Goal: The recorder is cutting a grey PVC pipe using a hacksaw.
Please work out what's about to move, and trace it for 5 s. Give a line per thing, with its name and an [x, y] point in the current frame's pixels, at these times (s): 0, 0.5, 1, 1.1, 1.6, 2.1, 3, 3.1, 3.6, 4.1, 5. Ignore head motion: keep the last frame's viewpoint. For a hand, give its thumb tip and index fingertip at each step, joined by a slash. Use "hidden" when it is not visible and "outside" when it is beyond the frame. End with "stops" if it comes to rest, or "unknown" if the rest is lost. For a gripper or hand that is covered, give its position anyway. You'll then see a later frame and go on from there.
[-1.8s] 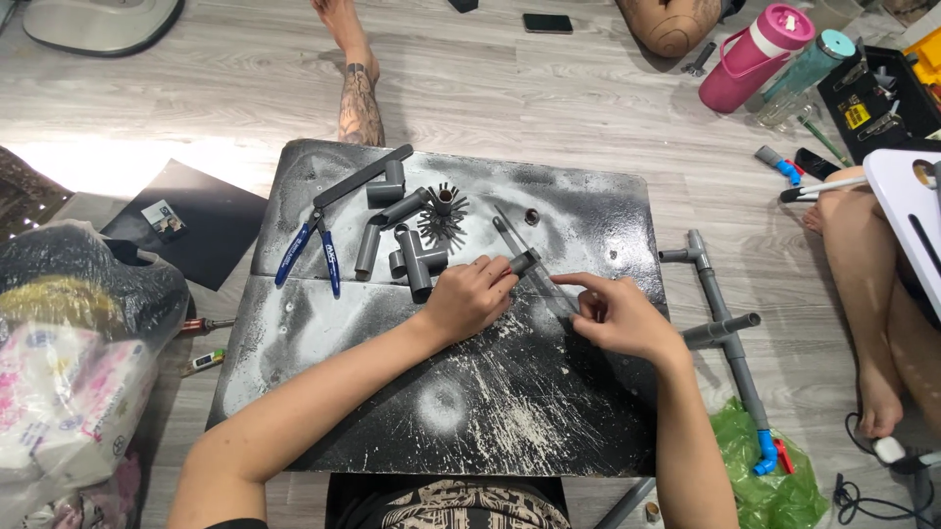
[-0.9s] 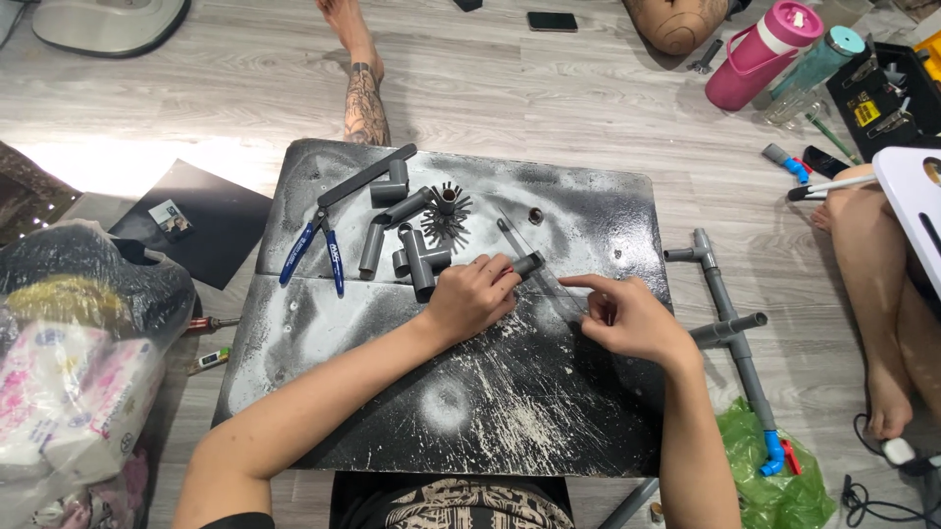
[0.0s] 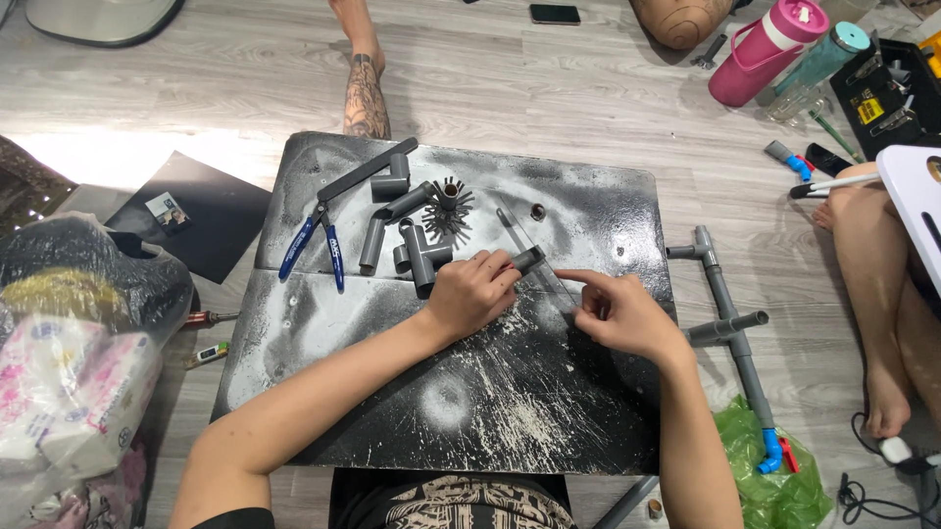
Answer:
short grey PVC pipe: [525, 259] [532, 271] [533, 267] [524, 255] [532, 271] [528, 267] [527, 265] [526, 266] [527, 267] [529, 266] [529, 278]
right hand: [582, 313]/[553, 271] [579, 310]/[557, 268] [579, 310]/[556, 270] [582, 314]/[555, 271] [579, 315]/[557, 276] [583, 320]/[558, 278] [589, 324]/[563, 285] [589, 325]/[563, 288] [575, 309]/[553, 268] [586, 325]/[564, 276] [601, 352]/[610, 355]

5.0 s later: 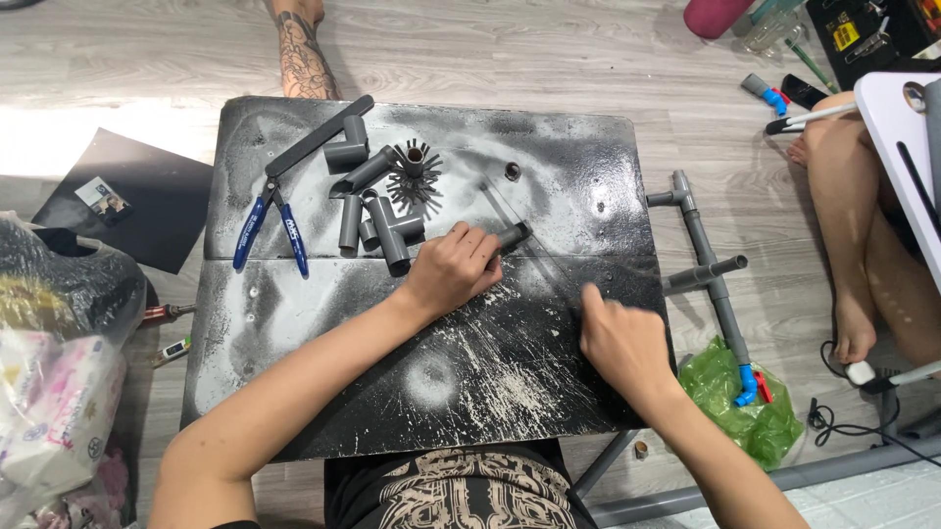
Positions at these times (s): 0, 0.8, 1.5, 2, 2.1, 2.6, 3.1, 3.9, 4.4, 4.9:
hacksaw blade: [544, 245] [542, 249] [545, 244] [546, 256] [539, 242] [525, 220] [519, 214] [513, 209] [524, 215] [541, 239]
right hand: [587, 307]/[597, 309] [593, 319]/[596, 306] [588, 319]/[598, 319] [594, 333]/[602, 324] [587, 317]/[594, 309] [575, 281]/[580, 276] [562, 270]/[569, 266] [557, 268]/[566, 267] [564, 279]/[571, 270] [588, 306]/[594, 300]

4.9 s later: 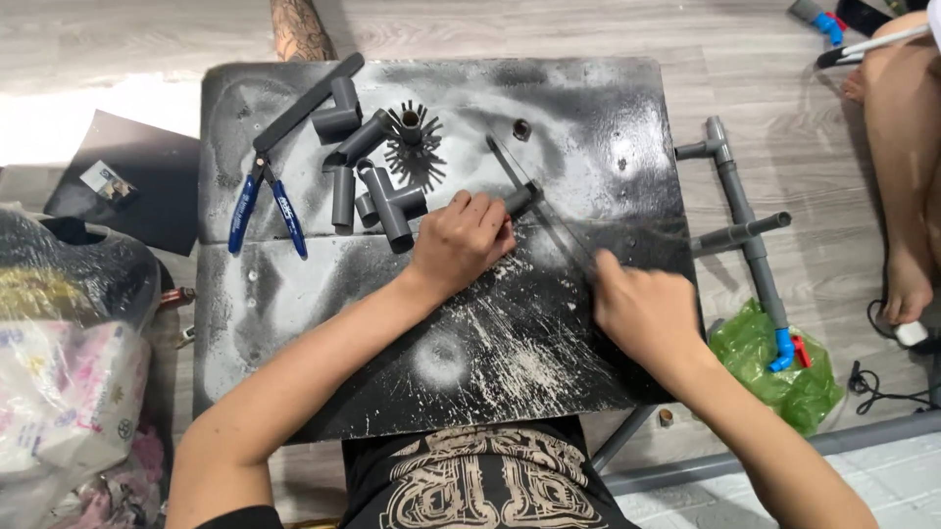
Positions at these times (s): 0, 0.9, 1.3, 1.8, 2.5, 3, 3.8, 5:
hacksaw blade: [551, 206] [555, 231] [552, 223] [543, 199] [547, 206] [553, 207] [559, 215] [552, 208]
right hand: [602, 277]/[608, 270] [615, 298]/[623, 298] [606, 279]/[615, 277] [600, 271]/[607, 263] [600, 276]/[605, 260] [607, 273]/[619, 271] [609, 280]/[621, 282] [601, 282]/[616, 289]

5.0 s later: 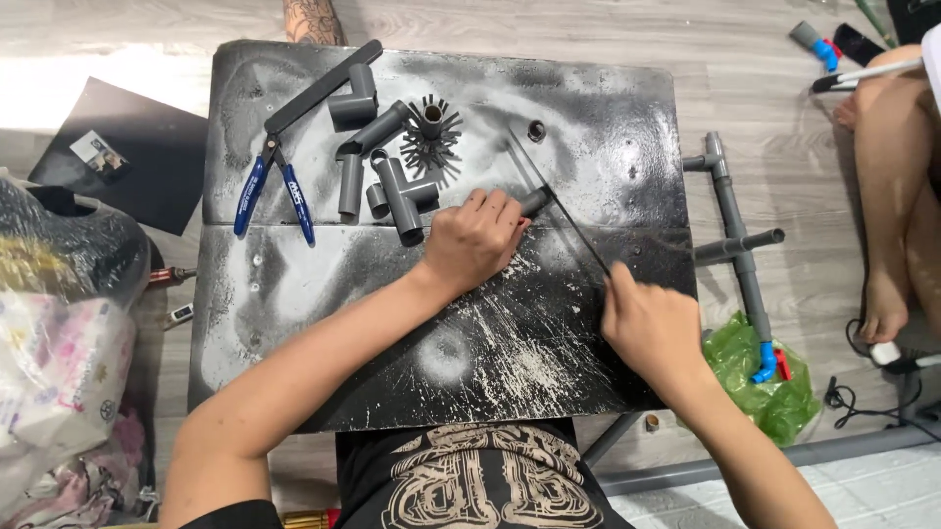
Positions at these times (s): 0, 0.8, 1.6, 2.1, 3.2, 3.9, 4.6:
hacksaw blade: [562, 206] [544, 180] [532, 179] [548, 186] [552, 197] [552, 199] [526, 165]
short grey PVC pipe: [532, 201] [532, 196] [525, 196] [527, 196] [529, 199] [516, 182] [517, 182]
left hand: [525, 215]/[505, 213] [519, 216]/[504, 214] [516, 210]/[504, 208] [515, 211]/[501, 213] [516, 210]/[502, 209] [505, 198]/[492, 197] [503, 195]/[492, 193]
right hand: [608, 282]/[622, 290] [590, 242]/[603, 250] [578, 240]/[592, 247] [595, 257]/[611, 260] [599, 270]/[611, 272] [597, 269]/[616, 281] [574, 231]/[589, 237]

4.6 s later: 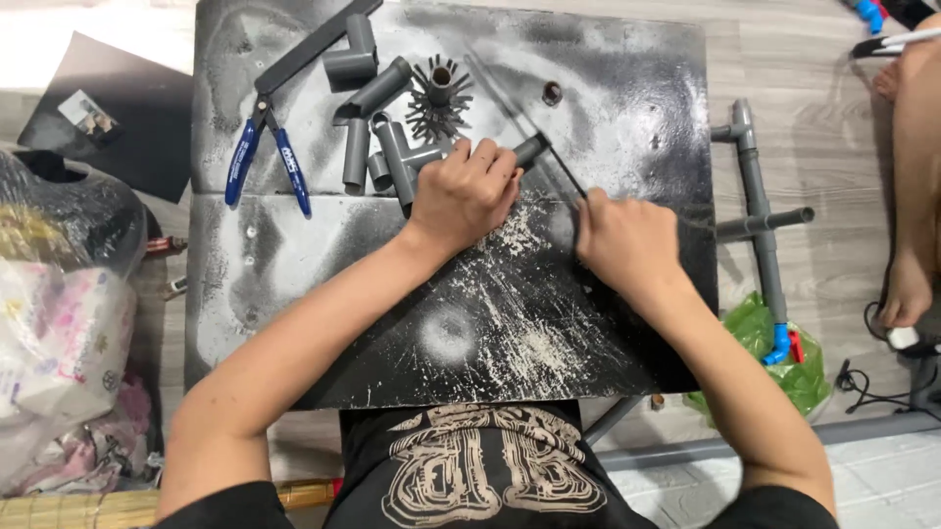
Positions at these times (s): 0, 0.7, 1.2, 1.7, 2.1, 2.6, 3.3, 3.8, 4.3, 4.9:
hacksaw blade: [537, 132] [566, 171] [552, 150] [537, 137] [539, 129] [550, 148] [559, 160] stops
right hand: [584, 205]/[600, 212] [615, 247]/[629, 253] [598, 218]/[615, 227] [589, 211]/[603, 216] [575, 193]/[592, 208] [584, 193]/[609, 205] [667, 136]/[672, 147] [637, 151]/[651, 153] [654, 137]/[651, 130] [646, 131]/[638, 132]

